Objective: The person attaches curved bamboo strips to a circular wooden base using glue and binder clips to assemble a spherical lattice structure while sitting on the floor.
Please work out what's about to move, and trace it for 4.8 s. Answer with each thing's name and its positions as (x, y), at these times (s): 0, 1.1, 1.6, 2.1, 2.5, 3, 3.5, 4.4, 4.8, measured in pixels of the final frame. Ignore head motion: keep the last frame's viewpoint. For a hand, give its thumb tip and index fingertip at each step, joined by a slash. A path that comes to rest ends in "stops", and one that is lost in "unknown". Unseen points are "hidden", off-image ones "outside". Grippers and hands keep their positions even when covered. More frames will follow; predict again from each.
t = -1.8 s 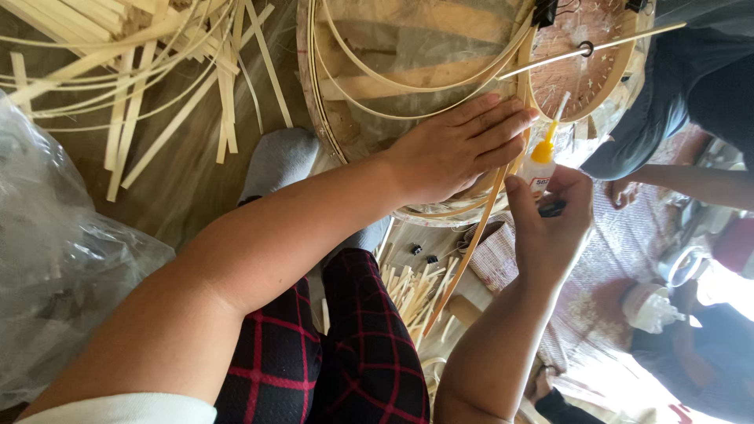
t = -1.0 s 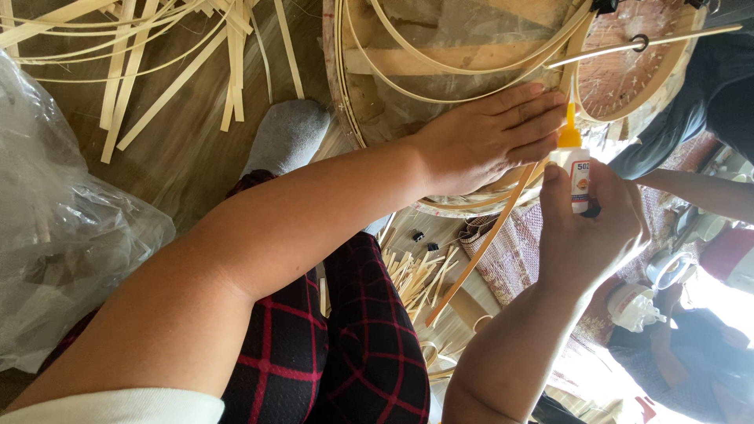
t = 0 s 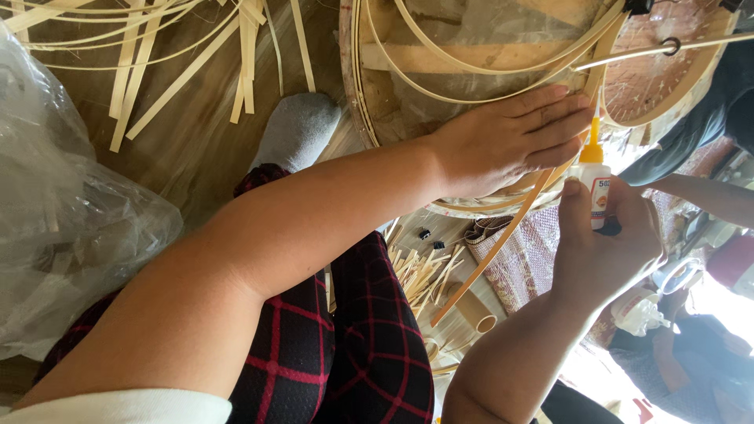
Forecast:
white glue bottle with yellow nozzle: (594, 188) (708, 103) (689, 105) stops
black binder clip: (609, 225) (703, 157) (636, 192) (619, 97) (614, 93) (606, 72) (631, 95) stops
plastic-covered wooden dome mold: (516, 61) (516, 61) (516, 61) (516, 61) (516, 61) (516, 61) (516, 61) (516, 61) (532, 66)
long bamboo strip: (504, 238) (524, 244) (519, 236) (517, 235) (511, 231) (509, 229) (497, 234) (601, 215) (573, 161)
left hand: (537, 162)/(587, 129) (525, 170)/(584, 139) (528, 170)/(581, 136) (525, 180)/(580, 148) (528, 168)/(587, 139) (525, 168)/(587, 141) (518, 169)/(577, 153) (452, 159)/(483, 145) (354, 70)/(358, 59)
right hand: (571, 193)/(596, 185) (695, 111)/(728, 117) (653, 188)/(664, 172) (608, 100)/(642, 83) (610, 103)/(636, 97) (611, 89)/(629, 83) (534, 209)/(586, 194) (405, 244)/(404, 235) (381, 127)/(382, 132)

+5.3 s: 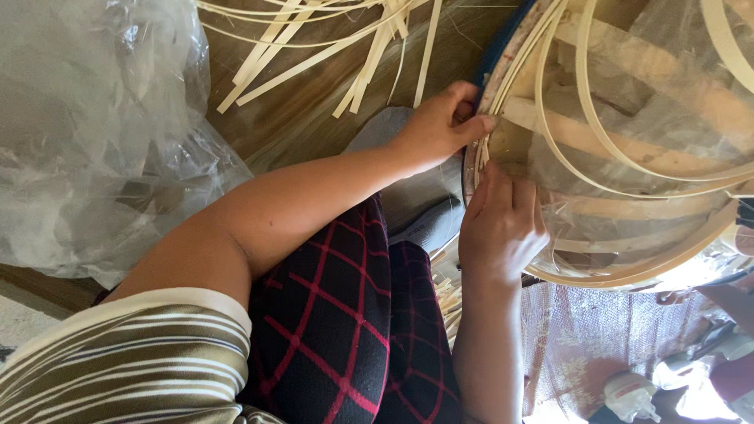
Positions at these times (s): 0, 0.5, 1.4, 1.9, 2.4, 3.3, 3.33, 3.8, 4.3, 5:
plastic-covered wooden dome mold: (636, 147) (637, 149) (600, 186) (600, 186) (581, 195) (624, 162) (623, 162) (642, 199) (573, 151) (506, 120)
long bamboo strip: (677, 259) (670, 258) (543, 183) stops
left hand: (492, 122)/(481, 103) (491, 124)/(480, 107) (285, 203)/(284, 193) (248, 276)/(260, 261) (381, 181)/(391, 154) (457, 89)/(475, 35) (463, 79)/(479, 28) (462, 48)/(466, 18) (419, 74)/(429, 73) (387, 21)/(400, 25)
right hand: (489, 170)/(489, 167) (475, 166)/(485, 157) (620, 310)/(636, 307) (578, 287)/(589, 283) (573, 291)/(587, 291) (524, 295)/(556, 299) (515, 297)/(548, 299) (587, 340)/(632, 348) (746, 263)/outside (503, 328)/(509, 331)

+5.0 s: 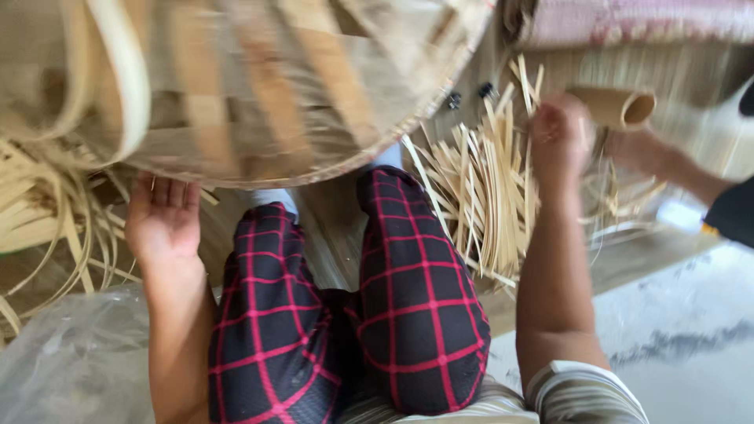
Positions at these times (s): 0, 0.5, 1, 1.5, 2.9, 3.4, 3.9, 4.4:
plastic-covered wooden dome mold: (236, 71) (242, 72) (292, 14) stops
pair of thin bamboo strips: hidden (465, 154) (456, 171) (384, 217) (412, 218) (393, 207) (380, 200) (374, 209)
left hand: (131, 184)/(144, 164) (145, 184)/(155, 169) (235, 236)/(243, 218) (407, 229)/(404, 221) (359, 195)/(359, 186) (360, 199)/(362, 169) (348, 196)/(339, 151) (342, 210)/(323, 162)
right hand: (541, 108)/(545, 104) (454, 148)/(468, 142) (434, 159)/(435, 150) (394, 237)/(391, 185) (463, 220)/(471, 187) (413, 214)/(406, 211) (401, 212)/(402, 209) (390, 214)/(392, 212)

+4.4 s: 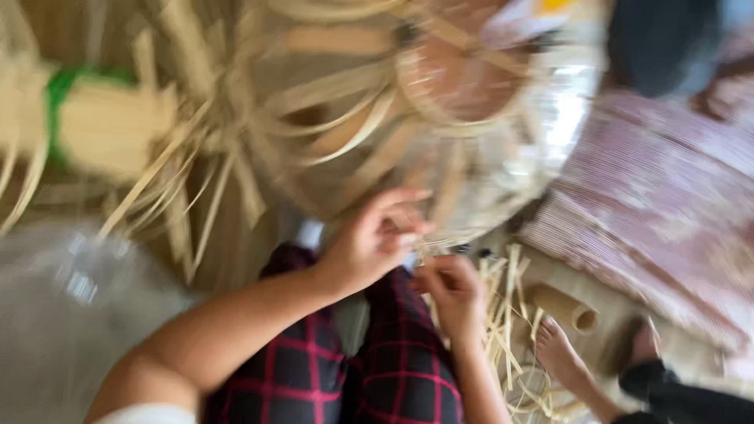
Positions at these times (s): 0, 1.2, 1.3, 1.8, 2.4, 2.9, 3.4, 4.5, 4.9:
pair of thin bamboo strips: (424, 253) (437, 264) (419, 221) (422, 224) (447, 200) (447, 203) (482, 184) (494, 181) (490, 160)
left hand: (412, 238)/(422, 196) (419, 247)/(421, 235) (375, 202)/(374, 190) (397, 177)/(395, 145) (419, 194)/(448, 152) (436, 201)/(449, 147) (441, 207)/(459, 157) (454, 210)/(481, 155) (459, 198)/(483, 149)
right hand: (423, 266)/(424, 265) (440, 287)/(438, 268) (472, 290)/(468, 283) (451, 271)/(453, 250) (460, 234)/(462, 209) (446, 246)/(460, 223) (492, 223)/(501, 203) (500, 222)/(509, 187) (504, 202)/(507, 177)

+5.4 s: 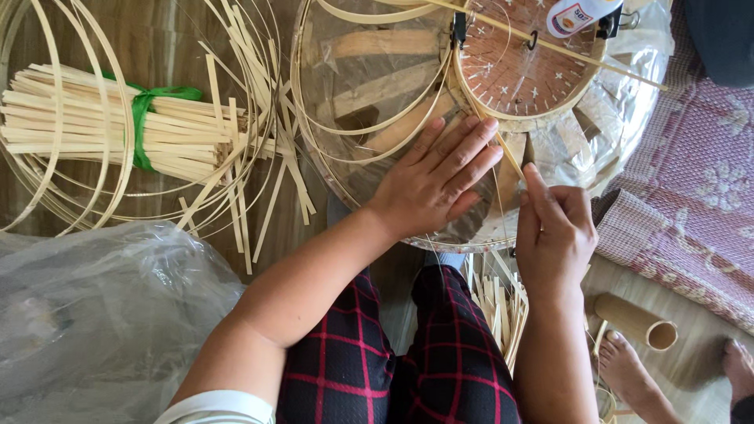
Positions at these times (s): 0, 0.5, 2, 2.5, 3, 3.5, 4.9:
white glue bottle with yellow nozzle: (581, 13) (581, 13) (508, 169) (506, 169) (528, 186) (523, 180) (577, 32)
pair of thin bamboo strips: (514, 163) (527, 185) (473, 106) (469, 105) (475, 112) (474, 109) (501, 226)
left hand: (481, 192)/(498, 146) (478, 192)/(495, 146) (475, 193)/(488, 164) (474, 195)/(491, 157) (473, 193)/(492, 149) (472, 192)/(492, 147) (468, 193)/(484, 154)
right hand: (530, 198)/(531, 171) (551, 110)/(617, 63) (485, 162)/(536, 151) (485, 161)/(532, 149) (499, 177)/(550, 168) (498, 176)/(545, 166) (548, 64)/(617, 34)

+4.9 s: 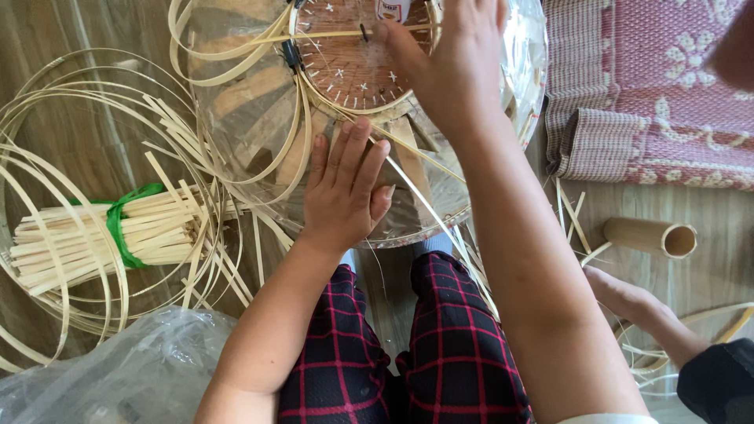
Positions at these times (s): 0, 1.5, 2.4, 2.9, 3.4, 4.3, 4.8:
black binder clip: hidden (506, 217) (518, 186) (529, 153) (320, 104) (284, 106) (284, 106)
pair of thin bamboo strips: (430, 200) (453, 188) (455, 194) (453, 201) (461, 276) (421, 167) (435, 186)
left hand: (388, 181)/(382, 140) (391, 184)/(384, 139) (400, 193)/(392, 142) (397, 194)/(390, 146) (394, 192)/(382, 149) (392, 188)/(392, 148) (393, 180)/(391, 152)
right hand: (394, 33)/outside (588, 273)/(578, 266) (529, 231)/(525, 229) (542, 175)/(555, 137) (326, 112)/(334, 93) (480, 179)/(504, 127) (459, 225)/(459, 196)

